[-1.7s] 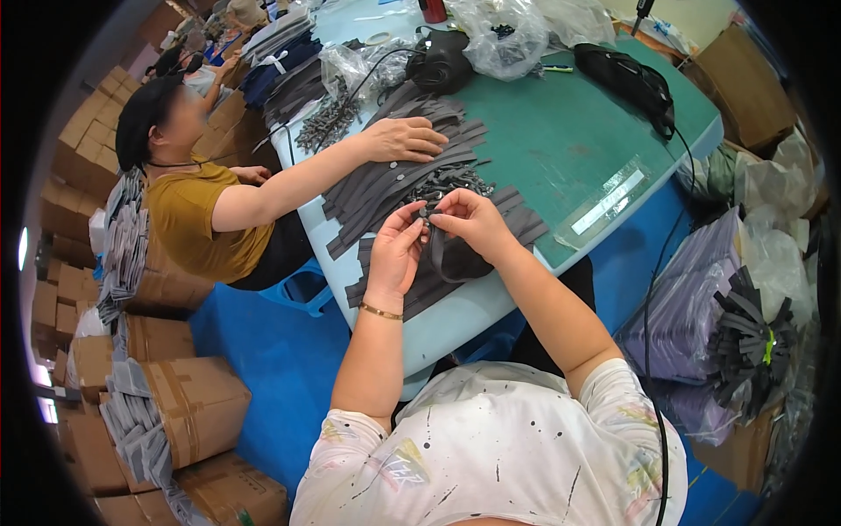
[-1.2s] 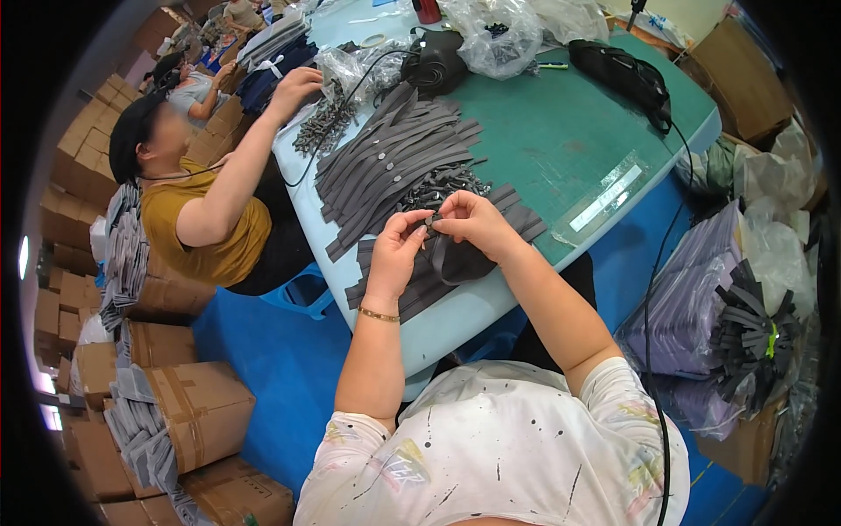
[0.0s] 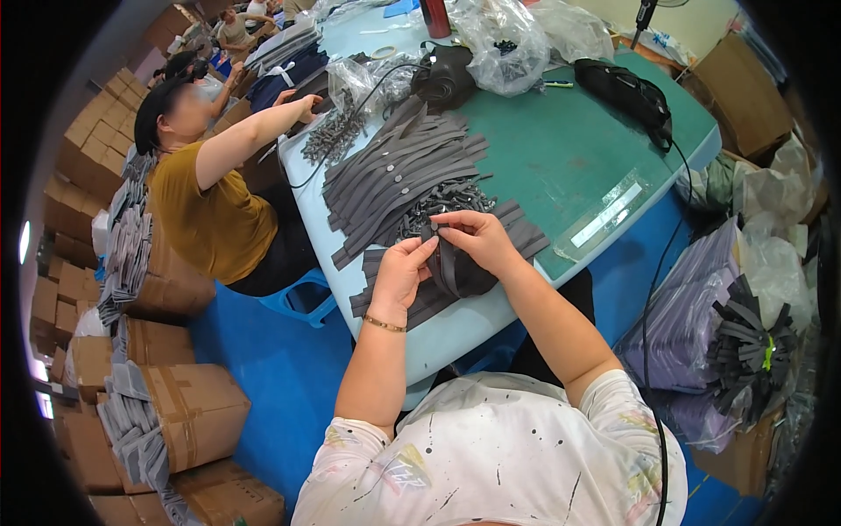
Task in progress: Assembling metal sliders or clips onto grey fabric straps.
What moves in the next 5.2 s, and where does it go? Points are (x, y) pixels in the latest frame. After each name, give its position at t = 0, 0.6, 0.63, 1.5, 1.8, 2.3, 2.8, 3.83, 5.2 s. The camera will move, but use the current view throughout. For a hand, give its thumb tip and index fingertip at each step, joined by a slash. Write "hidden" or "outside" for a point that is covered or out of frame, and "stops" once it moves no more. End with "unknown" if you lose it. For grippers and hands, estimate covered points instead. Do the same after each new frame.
left hand: (431, 239)/(437, 241) (435, 239)/(444, 242) (435, 240)/(444, 242) (438, 239)/(449, 240) (439, 238)/(449, 241) (441, 239)/(450, 240) (442, 240)/(450, 241) (439, 243)/(443, 246) (447, 247)/(457, 249)
right hand: (442, 231)/(433, 218) (444, 231)/(434, 220) (444, 231)/(434, 221) (445, 235)/(437, 223) (446, 235)/(439, 226) (444, 235)/(442, 228) stops

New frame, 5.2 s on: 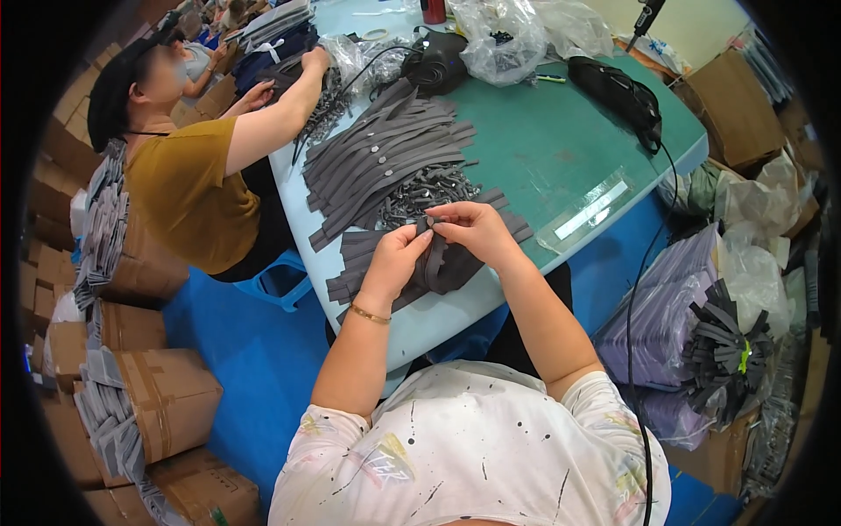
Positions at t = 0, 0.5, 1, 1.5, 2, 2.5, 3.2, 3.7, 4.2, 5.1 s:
grey zipper strap: (435, 264) (433, 264) (432, 265) (446, 258) (470, 247) (474, 244) (470, 246) (446, 252) (461, 224) hidden
left hand: (429, 233)/(439, 235) (428, 234)/(436, 237) (427, 234)/(433, 236) (433, 231)/(440, 234) (449, 219)/(451, 222) (459, 220)/(460, 220) (456, 220)/(455, 221) (439, 230)/(440, 221) (452, 247)/(451, 250) (392, 248)/(385, 238)
right hand: (437, 228)/(429, 214) (437, 229)/(430, 217) (431, 226)/(427, 217) (436, 220)/(433, 213) (457, 208)/(455, 206) (464, 208)/(465, 203) (467, 210)/(469, 208) (450, 217)/(448, 211) (486, 190)/(485, 192) (424, 230)/(428, 220)

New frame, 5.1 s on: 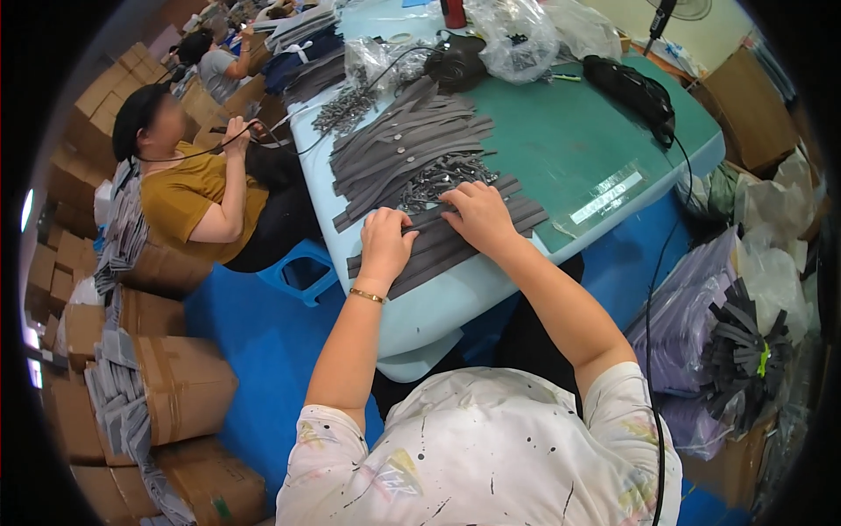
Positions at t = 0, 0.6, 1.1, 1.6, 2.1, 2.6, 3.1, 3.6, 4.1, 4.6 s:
grey zipper strap: hidden (423, 223) (397, 233) (398, 248) (417, 262) (436, 325) (439, 265) (443, 265) stops
left hand: (413, 233)/(406, 223) (375, 249)/(358, 234) (377, 229)/(352, 212) (376, 252)/(367, 245) (432, 302)/(431, 296) (439, 221)/(443, 217) (425, 199)/(425, 192) (434, 197)/(433, 194) (435, 199)/(441, 197) (434, 200)/(440, 199)
right hand: (444, 216)/(447, 207) (430, 223)/(431, 218) (420, 251)/(417, 224) (399, 274)/(399, 248) (451, 294)/(444, 286) (448, 218)/(442, 209) (450, 169)/(447, 168) (452, 171)/(445, 170) (444, 182)/(440, 180) (446, 187)/(440, 182)

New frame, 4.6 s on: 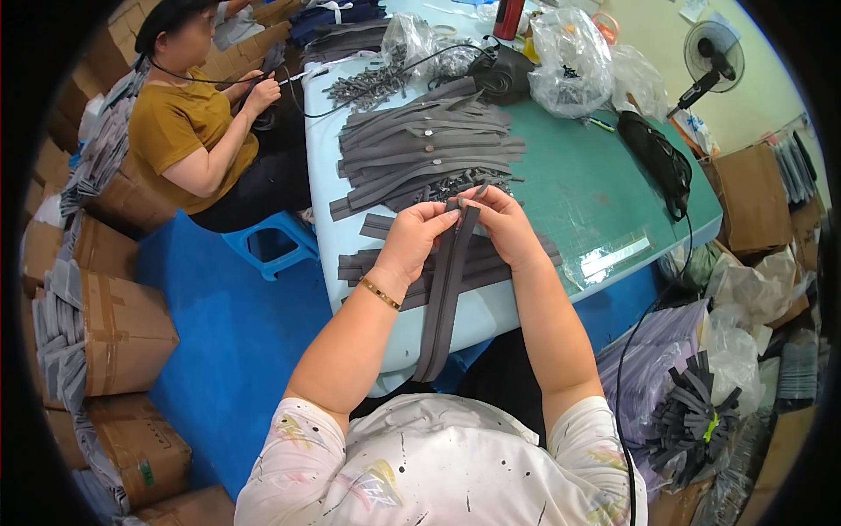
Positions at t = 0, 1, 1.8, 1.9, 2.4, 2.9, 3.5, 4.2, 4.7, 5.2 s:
grey zipper strap: (447, 284) (447, 287) (418, 295) stops
metal zipper slider: (463, 204) (438, 189) (443, 212) (446, 212) (451, 205) (448, 207) (449, 208) (449, 205) (451, 201) (442, 207)
left hand: (454, 213)/(460, 213) (435, 198)/(439, 182) (440, 214)/(449, 202) (440, 214)/(449, 205) (441, 208)/(445, 198) (439, 211)/(439, 207) (440, 213)/(441, 208) (445, 219)/(447, 223) (445, 220)/(448, 223) (442, 218)/(446, 215)
right hand: (470, 202)/(463, 195) (465, 200)/(469, 188) (450, 216)/(465, 208) (450, 218)/(466, 209) (455, 216)/(455, 190) (454, 214)/(447, 197) (455, 215)/(448, 198) (455, 214)/(447, 197) (456, 209)/(450, 200) (448, 214)/(448, 207)

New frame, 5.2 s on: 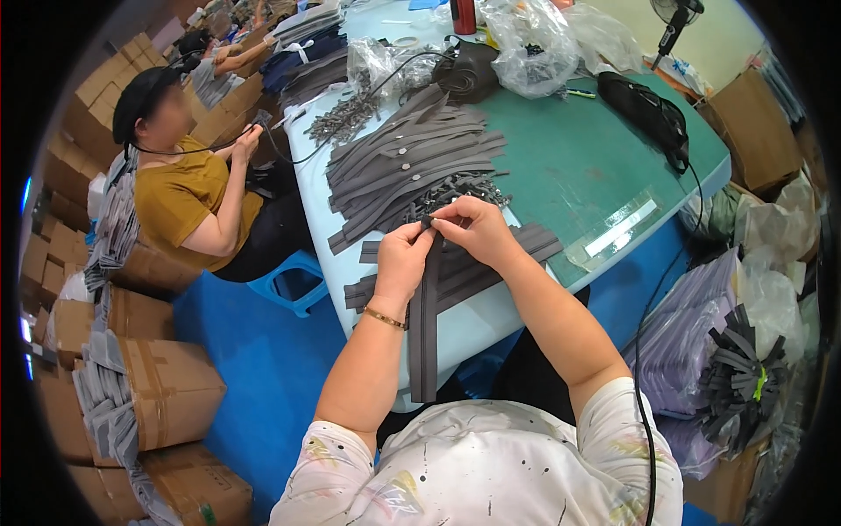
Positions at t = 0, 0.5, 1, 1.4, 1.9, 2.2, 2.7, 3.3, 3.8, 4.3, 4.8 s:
grey zipper strap: (423, 309) (425, 304) (421, 306) (423, 303) (425, 195) (405, 185) (410, 176) hidden hidden hidden hidden
grey zipper strap: hidden hidden hidden hidden (452, 251) (452, 251) (413, 262) (430, 298) (444, 319) (466, 334) (485, 298)
left hand: (434, 230)/(438, 225) (438, 232)/(445, 236) (432, 225)/(442, 230) (434, 222)/(439, 221) (423, 198)/(414, 218) (384, 162)/(373, 153) (376, 255)/(366, 249) (396, 259)/(391, 248) (401, 324)/(409, 321) (297, 224)/(318, 219) (437, 217)/(444, 212)
right hand: (437, 225)/(437, 218) (439, 217)/(441, 209) (440, 218)/(442, 212) (442, 214)/(438, 211) (493, 128)/(491, 132) (457, 158)/(461, 155) (418, 248)/(418, 225) (408, 254)/(399, 233) (428, 320)/(435, 301) (480, 201)/(476, 196) (481, 206)/(482, 204)

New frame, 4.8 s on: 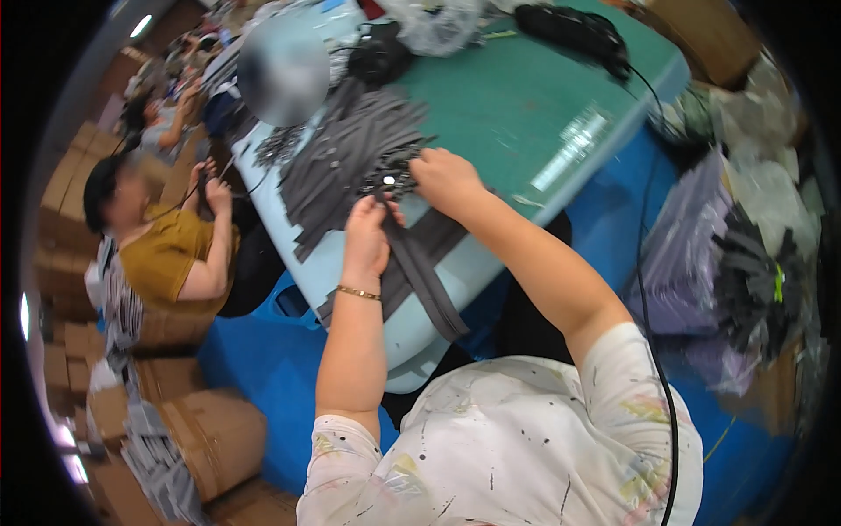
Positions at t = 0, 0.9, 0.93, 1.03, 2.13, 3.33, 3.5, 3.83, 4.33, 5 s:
grey zipper strap: (415, 267) (373, 260) (373, 259) (375, 260) (376, 266) (369, 264) (376, 265) (386, 261) (395, 268) (388, 266)
metal zipper slider: hidden (391, 192) (392, 192) (394, 192) (388, 184) (388, 185) (372, 187) (378, 194) (388, 207) (386, 199)
left hand: (380, 201)/(385, 195) (374, 197)/(380, 189) (375, 197)/(380, 189) (374, 198)/(380, 190) (386, 202)/(388, 193) (385, 197)/(376, 178) (373, 199)/(369, 183) (373, 203)/(373, 186) (382, 210)/(384, 197) (382, 206)/(383, 201)
right hand: (420, 177)/(421, 175) (399, 195)/(394, 188) (399, 195)/(394, 188) (401, 197)/(392, 183) (398, 192)/(391, 181) (397, 194)/(396, 177) (397, 192)/(399, 182) (390, 199)/(392, 194) (393, 213)/(403, 208) (395, 202)/(386, 190)

